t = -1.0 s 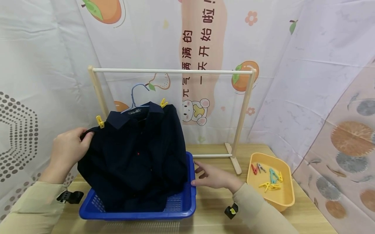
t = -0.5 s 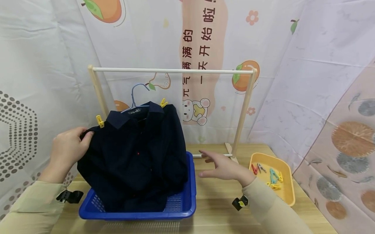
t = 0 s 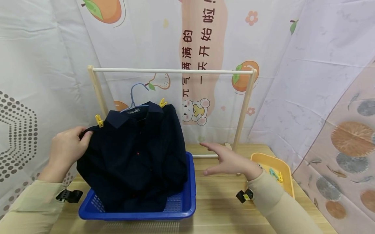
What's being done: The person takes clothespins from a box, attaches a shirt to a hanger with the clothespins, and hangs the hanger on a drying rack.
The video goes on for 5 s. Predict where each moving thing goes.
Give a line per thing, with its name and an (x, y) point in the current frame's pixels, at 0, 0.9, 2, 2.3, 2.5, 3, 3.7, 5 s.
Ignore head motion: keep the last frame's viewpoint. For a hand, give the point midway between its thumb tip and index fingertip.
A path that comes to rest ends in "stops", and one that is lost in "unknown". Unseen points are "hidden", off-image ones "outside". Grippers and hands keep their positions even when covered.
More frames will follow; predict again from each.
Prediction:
navy shirt clipped to a blue hanger: (135, 156) (131, 154) (130, 155) (129, 154) (128, 154) (128, 154) (127, 155) (129, 161)
left hand: (84, 133) (75, 130) (74, 132) (72, 130) (72, 129) (71, 129) (72, 131) (78, 135)
right hand: (200, 158) (199, 148) (173, 154) (166, 156) (162, 158) (150, 168) (144, 179) (148, 194)

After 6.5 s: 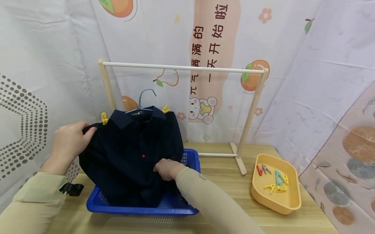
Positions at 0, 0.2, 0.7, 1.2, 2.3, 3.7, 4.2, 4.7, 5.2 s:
navy shirt clipped to a blue hanger: (135, 156) (135, 156) (134, 155) (135, 153) (137, 150) (152, 140) (163, 140) (177, 139) (190, 138)
left hand: (86, 129) (87, 129) (86, 128) (86, 128) (86, 127) (99, 124) (111, 121) (127, 118) (144, 117)
right hand: (155, 175) (157, 173) (159, 168) (161, 162) (165, 145) (195, 124) (212, 117) (230, 115) (246, 116)

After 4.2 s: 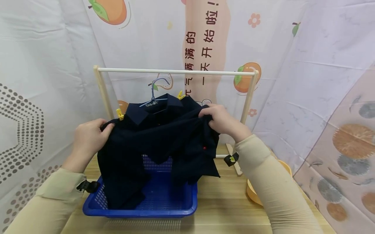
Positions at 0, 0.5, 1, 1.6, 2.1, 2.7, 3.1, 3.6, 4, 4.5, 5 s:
navy shirt clipped to a blue hanger: (158, 142) (172, 141) (184, 139) (188, 143) (188, 146) (187, 151) (186, 153) stops
left hand: (106, 125) (122, 122) (139, 120) (144, 122) (145, 125) (146, 126) (146, 128) (146, 127) (145, 125) stops
right hand: (205, 119) (222, 116) (238, 117) (240, 127) (237, 138) (229, 154) (225, 161) (226, 164) (231, 159) (236, 150) (230, 144)

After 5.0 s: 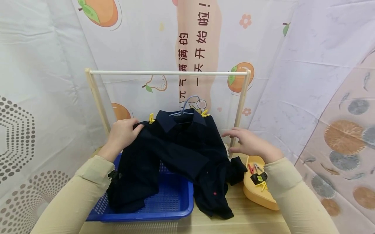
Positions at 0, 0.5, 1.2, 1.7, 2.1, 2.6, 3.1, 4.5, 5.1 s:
navy shirt clipped to a blue hanger: (179, 154) (175, 153) (172, 153) (170, 153) (170, 153) (170, 154) stops
left hand: (137, 127) (132, 126) (128, 125) (126, 126) (126, 126) (126, 128) stops
right hand: (225, 144) (209, 141) (183, 148) (159, 165) (148, 173) (143, 178) (137, 183) (137, 203) (140, 199)

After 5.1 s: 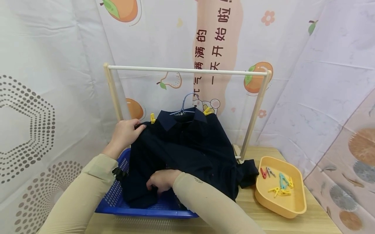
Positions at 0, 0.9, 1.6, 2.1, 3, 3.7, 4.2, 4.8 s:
navy shirt clipped to a blue hanger: (182, 155) (182, 154) (184, 153) (190, 153) (208, 156) (205, 158) stops
left hand: (140, 127) (140, 126) (140, 125) (140, 126) (160, 129) stops
right hand: (152, 196) (152, 190) (163, 172) (184, 155) (227, 138) (220, 158) (222, 154) (204, 183)

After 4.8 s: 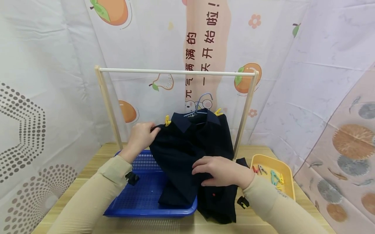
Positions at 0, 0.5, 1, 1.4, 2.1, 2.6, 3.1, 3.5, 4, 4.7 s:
navy shirt clipped to a blue hanger: (197, 158) (197, 158) (197, 158) (197, 158) (197, 158) (198, 157) (199, 156) (202, 154) stops
right hand: (196, 181) (179, 197) (177, 199) (177, 191) (182, 183) (187, 178) (204, 163) (223, 152) (239, 149) (231, 174)

